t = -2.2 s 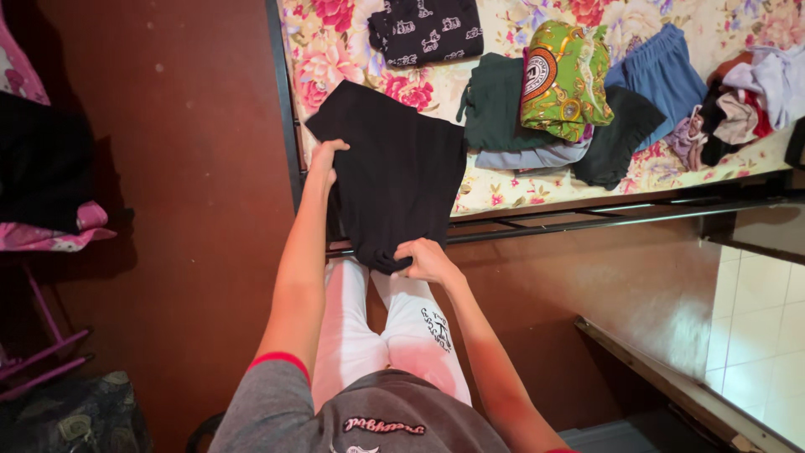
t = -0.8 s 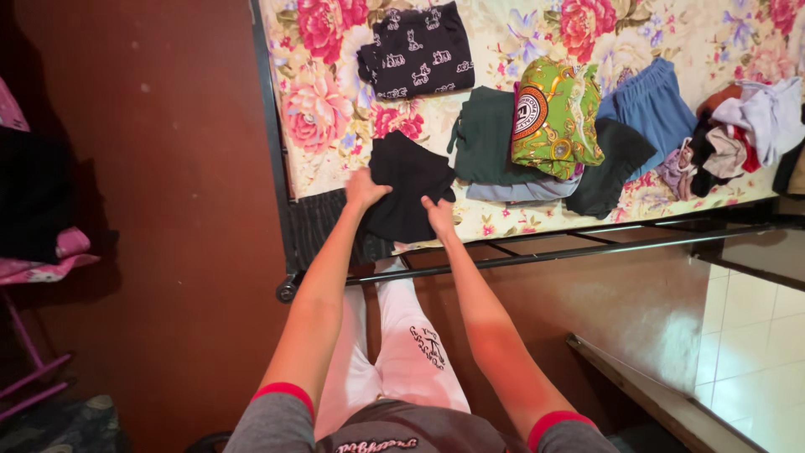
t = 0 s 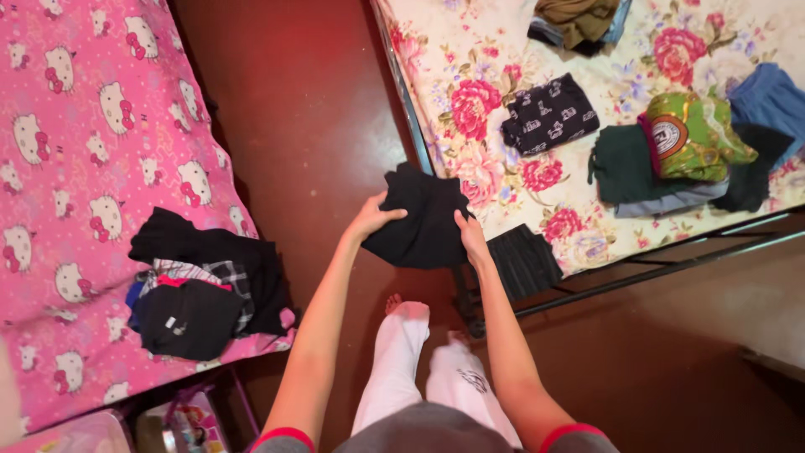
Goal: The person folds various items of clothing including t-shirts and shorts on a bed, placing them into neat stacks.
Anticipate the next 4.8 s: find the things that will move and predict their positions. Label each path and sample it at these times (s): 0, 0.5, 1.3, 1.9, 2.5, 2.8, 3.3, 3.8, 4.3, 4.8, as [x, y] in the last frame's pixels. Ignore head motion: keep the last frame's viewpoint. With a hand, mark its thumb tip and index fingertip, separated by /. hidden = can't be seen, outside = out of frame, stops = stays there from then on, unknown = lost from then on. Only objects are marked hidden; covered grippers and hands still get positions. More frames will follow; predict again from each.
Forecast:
black shorts: [421, 220] [438, 129] [464, 41] [496, 31] stops
brown drawstring shorts: [575, 18] [575, 18] [575, 18] outside outside [463, 28] [461, 42] stops
left hand: [403, 216]/[402, 197] [415, 109]/[421, 88] [456, 17]/[463, 16] outside outside [435, 8]/[434, 8] [425, 46]/[425, 54] [474, 154]/[476, 157] [526, 240]/[527, 244] [596, 302]/[599, 304]
right hand: [457, 213]/[450, 214] [475, 123]/[474, 122] [530, 27]/[531, 31] outside [490, 26]/[508, 33] [463, 40]/[481, 48] [449, 91]/[455, 98] [486, 172]/[489, 173] [550, 264]/[554, 263] [635, 369]/[635, 364]

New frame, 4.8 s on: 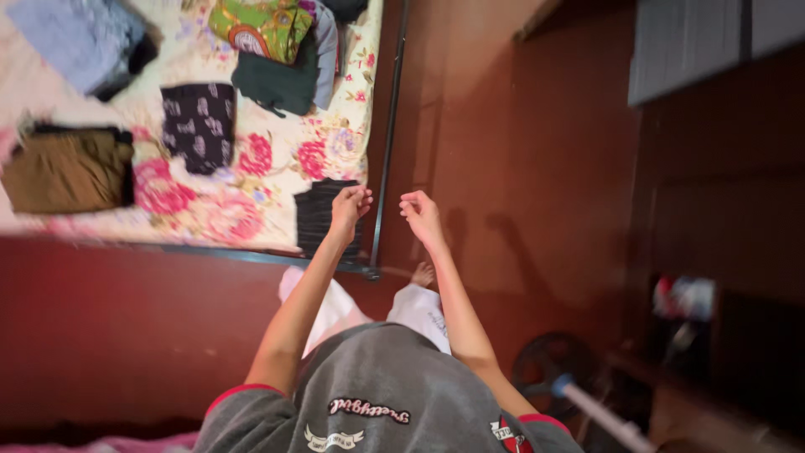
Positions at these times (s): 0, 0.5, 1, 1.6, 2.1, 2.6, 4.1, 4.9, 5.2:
green patterned garment: [260, 25] [260, 25] [260, 25] [262, 16] outside outside stops
dark gray shorts: [345, 9] [345, 9] [345, 9] [345, 9] [345, 9] outside [391, 265] [178, 399] [142, 393]
left hand: [359, 194]/[363, 191] [394, 177]/[396, 173] [334, 83]/[336, 85] [261, 11]/[264, 34] outside outside/[306, 6] [384, 294]/[358, 261] outside outside/[87, 431]
right hand: [407, 205]/[405, 202] [427, 160]/[422, 156] [349, 49]/[346, 46] outside outside outside [387, 241]/[363, 223] [199, 370]/[179, 355] [146, 386]/[135, 368]

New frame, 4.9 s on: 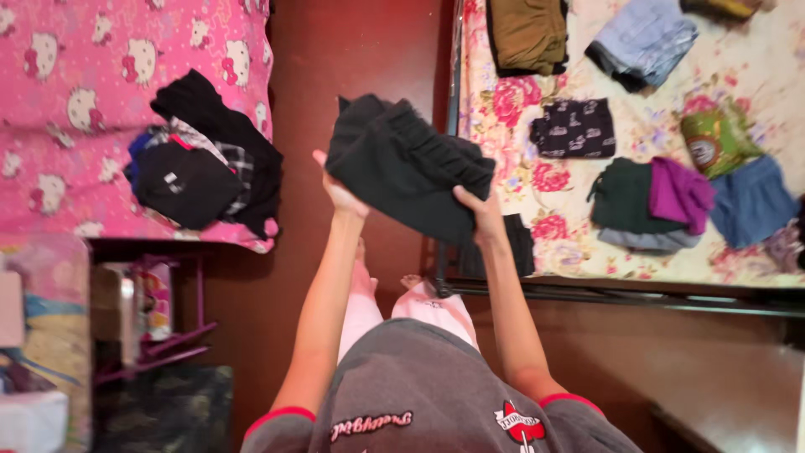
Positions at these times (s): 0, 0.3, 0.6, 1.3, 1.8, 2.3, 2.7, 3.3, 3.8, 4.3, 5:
dark gray shorts: [409, 167] [406, 131] [453, 91] outside [536, 6] outside outside outside [540, 13] [543, 28] [530, 20]
left hand: [318, 156]/[359, 131] [344, 84]/[365, 84] [427, 72]/[431, 77] outside outside outside outside outside [506, 4]/[501, 10] outside outside
right hand: [454, 194]/[456, 171] [438, 148]/[443, 133] [473, 76]/[486, 68] outside [528, 31]/[544, 42] [532, 5]/outside outside outside outside [533, 55]/[528, 71] [521, 43]/[523, 50]

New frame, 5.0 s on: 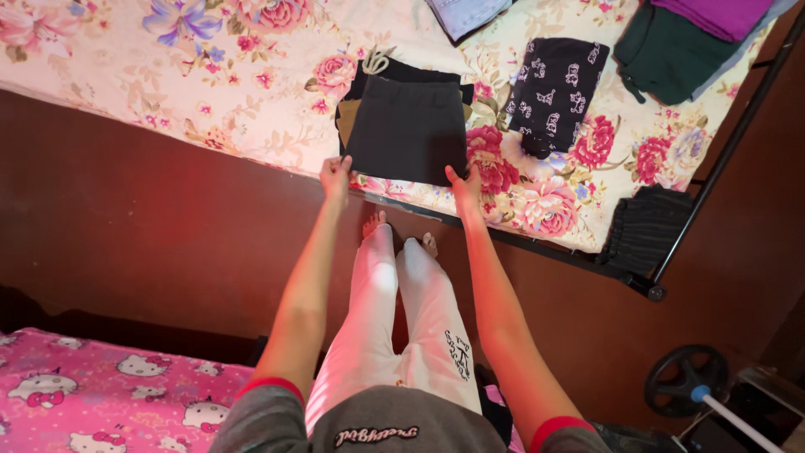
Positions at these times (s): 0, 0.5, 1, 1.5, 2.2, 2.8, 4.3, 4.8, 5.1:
black shorts: [413, 73] [412, 80] [404, 174] [416, 75] stops
brown drawstring shorts: [347, 121] [348, 122] [353, 89] [433, 116] stops
left hand: [348, 154]/[344, 156] [351, 155]/[342, 175] [360, 126]/[359, 117] [353, 145]/[347, 147] [413, 164]/[404, 145] [706, 359]/[711, 347] outside outside [725, 28]/[706, 37]
right hand: [449, 167]/[456, 163] [450, 163]/[456, 160] [459, 153]/[457, 144] [458, 151]/[465, 152] [475, 170]/[491, 161] [705, 365]/[718, 359] outside outside outside

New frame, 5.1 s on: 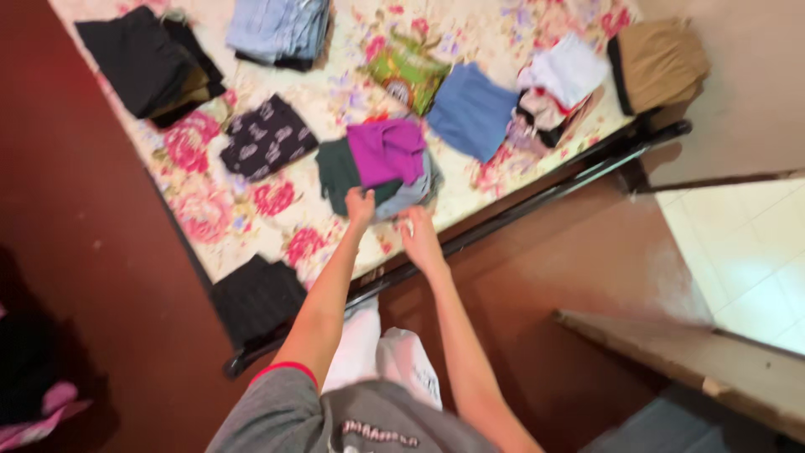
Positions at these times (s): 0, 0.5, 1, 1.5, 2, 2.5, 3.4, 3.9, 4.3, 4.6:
purple garment: [386, 151] [391, 152] [354, 259] outside outside outside outside stops
left hand: [372, 190]/[362, 188] [394, 159]/[394, 156] [317, 290]/[309, 265] outside outside outside outside outside outside/[48, 451] [182, 438]/[190, 431]
right hand: [402, 225]/[402, 216] [428, 215]/[429, 200] [354, 287]/[338, 267] outside outside outside outside outside outside outside

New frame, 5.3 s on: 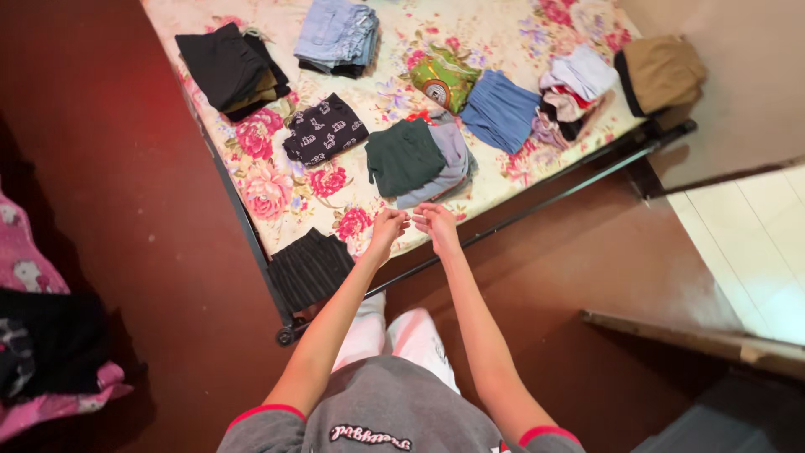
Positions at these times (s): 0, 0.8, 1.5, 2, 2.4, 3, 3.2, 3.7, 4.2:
dark green shorts: [404, 157] [398, 153] [418, 131] [444, 71] [433, 133] [431, 144] [431, 139] [426, 124] [436, 113]
left hand: [401, 219]/[404, 219] [418, 160]/[418, 158] [420, 118]/[422, 113] [471, 75]/[436, 46] [431, 119]/[409, 121] [451, 122]/[432, 104] [448, 104]/[440, 86] [451, 118]/[438, 108] [381, 109]/[375, 106]
right hand: [427, 212]/[422, 207] [424, 147]/[423, 158] [470, 125]/[464, 126] [509, 78]/[502, 10] [479, 126]/[462, 82] [470, 90]/[462, 80] [473, 82]/[460, 57] [476, 45]/[480, 28] [537, 11]/[528, 4]

